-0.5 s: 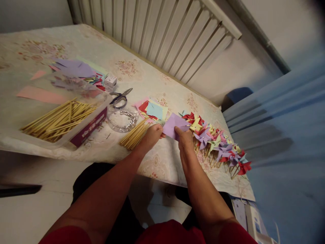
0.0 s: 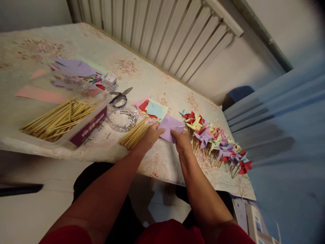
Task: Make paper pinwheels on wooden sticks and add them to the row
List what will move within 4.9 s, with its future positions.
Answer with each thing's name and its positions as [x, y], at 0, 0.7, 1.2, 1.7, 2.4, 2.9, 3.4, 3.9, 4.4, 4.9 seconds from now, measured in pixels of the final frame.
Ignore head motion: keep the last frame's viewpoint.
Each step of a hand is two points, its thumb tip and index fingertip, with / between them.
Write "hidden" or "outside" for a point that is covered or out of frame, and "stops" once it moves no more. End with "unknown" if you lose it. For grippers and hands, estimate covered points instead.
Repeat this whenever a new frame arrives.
purple pinwheel paper: [171, 128] [171, 130] [170, 133] [169, 135] [170, 137] [170, 138] [172, 137] [184, 133] [179, 134] [178, 133]
left hand: [168, 130]/[167, 128] [168, 131]/[169, 127] [169, 134]/[171, 129] [169, 135]/[170, 132] [169, 131]/[170, 131] [166, 128]/[162, 130] [167, 126]/[166, 130] [172, 137]/[178, 132] [173, 140]/[175, 138] [175, 138]/[172, 139]
right hand: [171, 130]/[172, 127] [176, 129]/[175, 129] [181, 128]/[182, 132] [181, 128]/[179, 133] [171, 136]/[172, 133] [170, 138]/[172, 136] [173, 136]/[174, 134] [184, 132]/[186, 129] [179, 132]/[180, 130] [179, 132]/[180, 131]

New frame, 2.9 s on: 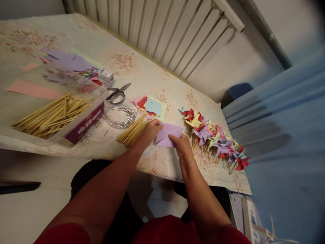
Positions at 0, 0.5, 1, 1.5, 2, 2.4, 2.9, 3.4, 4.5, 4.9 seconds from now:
purple pinwheel paper: [169, 135] [171, 134] [183, 130] [178, 131] [177, 130] [177, 131] [176, 132] [175, 132] [175, 127] [171, 127]
left hand: [165, 125]/[161, 127] [166, 123]/[165, 127] [171, 134]/[177, 129] [172, 137]/[174, 135] [174, 135]/[171, 136] [171, 135]/[169, 136] [171, 134]/[168, 136] [170, 134]/[167, 135] [172, 131]/[172, 128] [171, 130]/[170, 131]
right hand: [169, 135]/[170, 133] [172, 133]/[173, 131] [183, 129]/[184, 126] [178, 129]/[179, 127] [178, 129]/[179, 128] [177, 129]/[177, 128] [175, 129]/[175, 129] [173, 131]/[174, 129] [176, 128]/[178, 126] [173, 128]/[174, 127]

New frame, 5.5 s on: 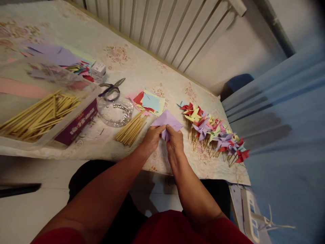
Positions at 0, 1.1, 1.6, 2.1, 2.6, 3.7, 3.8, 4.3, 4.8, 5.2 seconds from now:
purple pinwheel paper: [167, 124] [166, 124] [166, 125] [167, 125] [167, 125] [168, 126] [168, 126] [169, 127] [170, 129] [171, 130]
left hand: [167, 126]/[167, 127] [166, 126]/[162, 130] [168, 127]/[165, 131] [168, 127]/[166, 131] [169, 127]/[166, 132] [171, 129]/[170, 131] [171, 129]/[169, 131] [170, 130]/[170, 131] [168, 132]/[169, 133] [169, 133]/[169, 135]
right hand: [167, 125]/[170, 123] [170, 133]/[168, 134] [169, 130]/[168, 134] [170, 129]/[168, 134] [170, 128]/[169, 134] [171, 129]/[171, 135] [171, 129]/[170, 136] [178, 128]/[178, 128] [170, 133]/[171, 131] [170, 133]/[170, 132]

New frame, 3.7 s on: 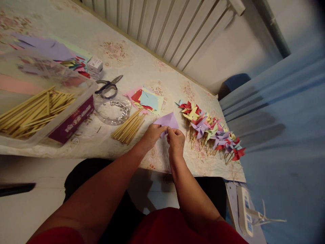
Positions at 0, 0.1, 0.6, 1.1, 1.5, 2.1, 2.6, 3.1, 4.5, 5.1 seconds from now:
purple pinwheel paper: [167, 124] [167, 124] [167, 126] [169, 127] [169, 129] [169, 129] [169, 130] [171, 129] [165, 123] [166, 123]
left hand: [169, 127]/[168, 129] [169, 127]/[167, 130] [168, 128]/[168, 130] [166, 130]/[167, 132] [167, 131]/[167, 133] [167, 131]/[167, 132] [167, 130]/[168, 131] [168, 125]/[169, 129] [165, 123]/[163, 123] [166, 125]/[163, 126]
right hand: [169, 127]/[169, 134] [169, 127]/[168, 134] [176, 126]/[176, 126] [168, 131]/[169, 130] [168, 132]/[168, 130] [168, 132]/[168, 131] [168, 131]/[167, 129] [170, 130]/[170, 126] [176, 133]/[178, 130] [167, 130]/[165, 132]

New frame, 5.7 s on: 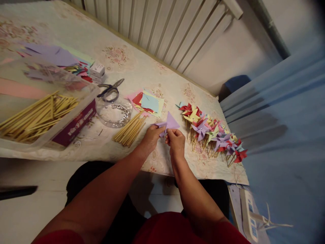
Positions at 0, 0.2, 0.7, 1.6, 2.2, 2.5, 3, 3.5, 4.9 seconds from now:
purple pinwheel paper: [167, 125] [167, 126] [167, 125] [169, 128] [170, 135] [170, 133] [171, 124] [166, 126] [165, 126]
left hand: [168, 127]/[167, 128] [168, 127]/[168, 128] [169, 126]/[167, 128] [170, 131]/[168, 129] [169, 137]/[169, 134] [170, 134]/[168, 134] [168, 125]/[168, 126] [168, 127]/[166, 127] [166, 128]/[162, 131]
right hand: [168, 129]/[167, 133] [169, 128]/[168, 132] [168, 128]/[167, 133] [180, 125]/[180, 127] [170, 135]/[170, 134] [170, 133]/[171, 133] [172, 125]/[174, 126] [166, 126]/[166, 127] [168, 130]/[167, 134]

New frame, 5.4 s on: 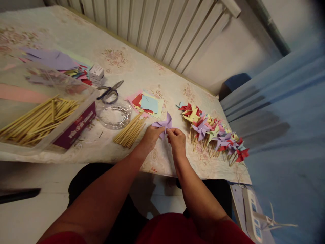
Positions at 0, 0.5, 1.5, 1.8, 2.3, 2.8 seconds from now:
purple pinwheel paper: [165, 126] [165, 127] [166, 127] [167, 129] [168, 132] [166, 130]
left hand: [167, 128]/[164, 132] [168, 128]/[166, 130] [169, 128]/[168, 128] [172, 131]/[169, 132] [170, 134]/[170, 133] [168, 132]/[168, 132]
right hand: [168, 129]/[168, 133] [168, 128]/[168, 133] [179, 128]/[181, 128] [171, 130]/[173, 133] [170, 134]/[171, 135] [168, 130]/[171, 133]

